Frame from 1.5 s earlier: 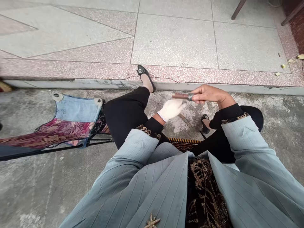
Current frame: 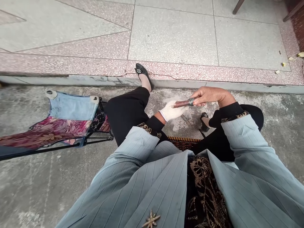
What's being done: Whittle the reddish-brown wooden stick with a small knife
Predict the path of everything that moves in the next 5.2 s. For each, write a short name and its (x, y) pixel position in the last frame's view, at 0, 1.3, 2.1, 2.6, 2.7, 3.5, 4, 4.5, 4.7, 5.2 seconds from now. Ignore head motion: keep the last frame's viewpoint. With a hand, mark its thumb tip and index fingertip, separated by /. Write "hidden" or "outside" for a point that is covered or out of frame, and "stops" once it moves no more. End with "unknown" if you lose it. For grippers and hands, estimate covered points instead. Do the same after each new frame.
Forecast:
reddish-brown wooden stick wrapped with wire: (191, 102) (187, 106) (186, 106) (190, 77) (190, 83) (196, 72) (189, 101) (187, 91) (189, 81) (186, 93)
small curved brown twig: (186, 120) (186, 120) (186, 120) (186, 120) (186, 120) (186, 120) (186, 120) (186, 120) (186, 115) (186, 103)
left hand: (189, 107)/(189, 105) (180, 94)/(177, 94) (181, 95)/(179, 96) (186, 103)/(184, 102) (185, 103)/(183, 101) (185, 100)/(182, 99) (177, 87)/(174, 87) (183, 96)/(179, 99) (186, 102)/(183, 102) (183, 92)/(181, 98)
right hand: (193, 106)/(192, 108) (190, 106)/(191, 107) (187, 109)/(193, 110) (187, 79)/(193, 84) (188, 86)/(194, 88) (192, 74)/(198, 81) (191, 104)/(197, 107) (190, 93)/(192, 99) (186, 83)/(195, 88) (186, 97)/(189, 101)

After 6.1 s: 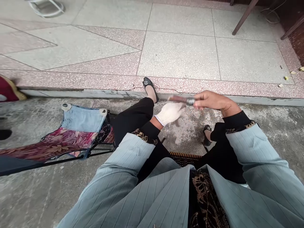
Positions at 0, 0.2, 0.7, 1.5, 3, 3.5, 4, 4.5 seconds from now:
reddish-brown wooden stick wrapped with wire: (190, 101) (194, 93) (194, 102) (191, 103) (195, 123) (194, 103) (196, 109) (204, 88)
right hand: (192, 108)/(191, 111) (194, 97)/(196, 100) (197, 108)/(194, 110) (193, 108)/(192, 110) (197, 129)/(200, 126) (196, 106)/(199, 109) (199, 115)/(194, 115) (202, 92)/(205, 94)

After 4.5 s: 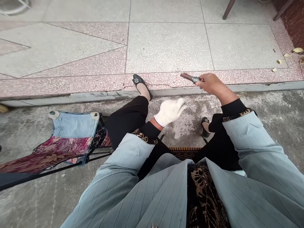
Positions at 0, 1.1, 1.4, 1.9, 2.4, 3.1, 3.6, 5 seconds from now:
reddish-brown wooden stick wrapped with wire: (196, 80) (195, 78) (197, 73) (193, 73) (191, 77) (193, 106) (192, 82) (192, 95)
left hand: (186, 106)/(183, 103) (183, 105)/(183, 106) (188, 102)/(189, 108) (184, 97)/(186, 98) (184, 101)/(183, 101) (182, 106)/(183, 107) (185, 105)/(187, 106) (179, 103)/(181, 105)
right hand: (194, 84)/(198, 86) (192, 83)/(197, 86) (191, 74)/(196, 79) (190, 75)/(192, 79) (189, 81)/(191, 84) (194, 109)/(198, 108) (190, 84)/(193, 90) (193, 102)/(191, 101)

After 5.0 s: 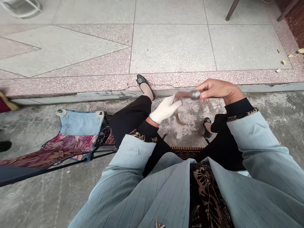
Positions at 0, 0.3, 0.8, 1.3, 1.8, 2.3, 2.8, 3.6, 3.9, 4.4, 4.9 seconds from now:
reddish-brown wooden stick wrapped with wire: (195, 95) (195, 77) (195, 114) (193, 84) (195, 101) (195, 108) (193, 113) (193, 117) (191, 94) (193, 105) (198, 75)
small curved brown twig: (179, 122) (178, 125) (177, 122) (186, 116) (188, 114) (189, 107) (189, 111) (189, 111) (189, 111) (189, 111) (187, 119)
left hand: (182, 103)/(183, 105) (186, 109)/(185, 113) (182, 107)/(182, 110) (188, 110)/(189, 114) (183, 104)/(185, 106) (185, 111)/(184, 114) (182, 106)/(182, 109) (185, 109)/(185, 112) (185, 105)/(185, 108) (186, 111)/(185, 114) (186, 108)/(187, 112)
right hand: (196, 101)/(194, 101) (193, 81)/(198, 86) (199, 117)/(199, 116) (191, 88)/(195, 91) (198, 106)/(193, 106) (198, 110)/(200, 110) (196, 117)/(196, 118) (196, 118)/(198, 118) (194, 99)/(192, 101) (194, 107)/(198, 107) (196, 77)/(196, 82)

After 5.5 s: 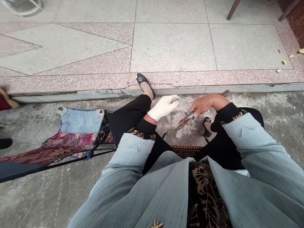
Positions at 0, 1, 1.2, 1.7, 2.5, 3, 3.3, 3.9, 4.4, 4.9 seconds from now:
reddish-brown wooden stick wrapped with wire: (191, 115) (191, 94) (197, 80) (194, 117) (193, 99) (195, 80) (197, 93) (191, 110) (197, 101) (193, 110)
left hand: (178, 102)/(180, 105) (186, 107)/(186, 112) (187, 109)/(185, 114) (182, 105)/(181, 108) (187, 111)/(186, 114) (187, 109)/(186, 113) (186, 111)/(184, 115) (182, 105)/(183, 108) (185, 109)/(185, 112) (183, 106)/(183, 108)
right hand: (195, 116)/(198, 117) (192, 97)/(190, 100) (195, 83)/(197, 86) (197, 120)/(200, 120) (195, 103)/(197, 102) (193, 86)/(194, 88) (196, 96)/(200, 95) (195, 114)/(194, 114) (199, 104)/(202, 103) (197, 114)/(197, 114)

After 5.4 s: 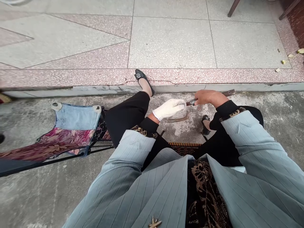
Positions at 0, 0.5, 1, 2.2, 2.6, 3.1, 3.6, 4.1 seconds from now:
reddish-brown wooden stick wrapped with wire: (193, 102) (192, 106) (193, 96) (191, 113) (196, 79) (193, 107) (191, 97) (190, 116)
left hand: (184, 106)/(183, 110) (183, 104)/(183, 106) (187, 108)/(185, 110) (180, 101)/(180, 103) (186, 107)/(186, 111) (180, 103)/(181, 105) (186, 115)/(186, 117) (182, 114)/(184, 114)
right hand: (195, 104)/(200, 104) (195, 109)/(197, 110) (195, 99)/(198, 100) (194, 113)/(196, 113) (196, 83)/(200, 88) (195, 108)/(198, 109) (191, 101)/(195, 105) (196, 120)/(193, 120)

